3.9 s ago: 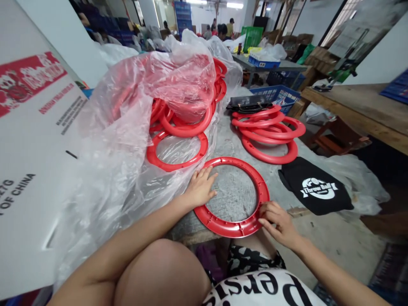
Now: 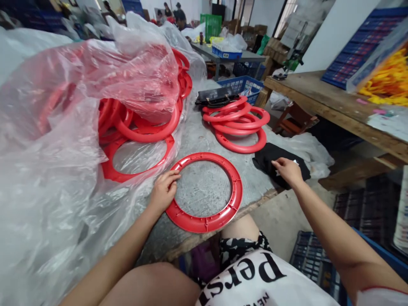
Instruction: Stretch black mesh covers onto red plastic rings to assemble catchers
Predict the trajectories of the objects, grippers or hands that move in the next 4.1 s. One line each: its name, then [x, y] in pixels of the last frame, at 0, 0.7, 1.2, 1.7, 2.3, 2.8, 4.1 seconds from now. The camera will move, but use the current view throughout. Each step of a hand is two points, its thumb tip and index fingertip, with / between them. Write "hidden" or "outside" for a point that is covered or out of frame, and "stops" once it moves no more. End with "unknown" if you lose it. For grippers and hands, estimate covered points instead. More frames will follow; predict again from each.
black mesh cover with white logo: [282, 165] [302, 130] [339, 127] [197, 186] [231, 236] [211, 215] [210, 188]
left hand: [174, 182]/[180, 178] [184, 183]/[184, 176] [194, 179]/[196, 177] [190, 171]/[195, 170] [218, 202]/[216, 208] [211, 207]/[211, 203] [195, 167]/[194, 167]
right hand: [272, 164]/[272, 167] [307, 119]/[310, 124] [321, 106]/[318, 115] [208, 213]/[204, 210] [251, 198]/[227, 192] [227, 187]/[217, 190] [203, 166]/[203, 166]

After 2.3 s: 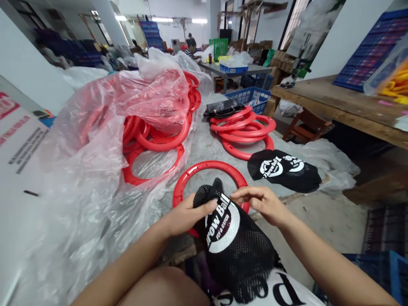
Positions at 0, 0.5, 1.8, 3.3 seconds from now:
black mesh cover with white logo: [229, 234] [213, 214] [215, 192] [212, 189]
left hand: [221, 204]/[220, 211] [215, 210]/[216, 207] [203, 173]/[202, 173] [199, 166]/[201, 167]
right hand: [252, 201]/[230, 195] [230, 191]/[221, 194] [210, 173]/[211, 172] [206, 164]/[207, 166]

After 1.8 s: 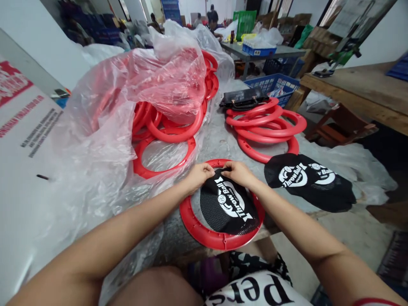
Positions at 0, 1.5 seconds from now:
black mesh cover with white logo: [228, 202] [222, 196]
left hand: [214, 174]/[213, 173] [210, 163]/[212, 165]
right hand: [222, 173]/[222, 173] [218, 162]/[218, 164]

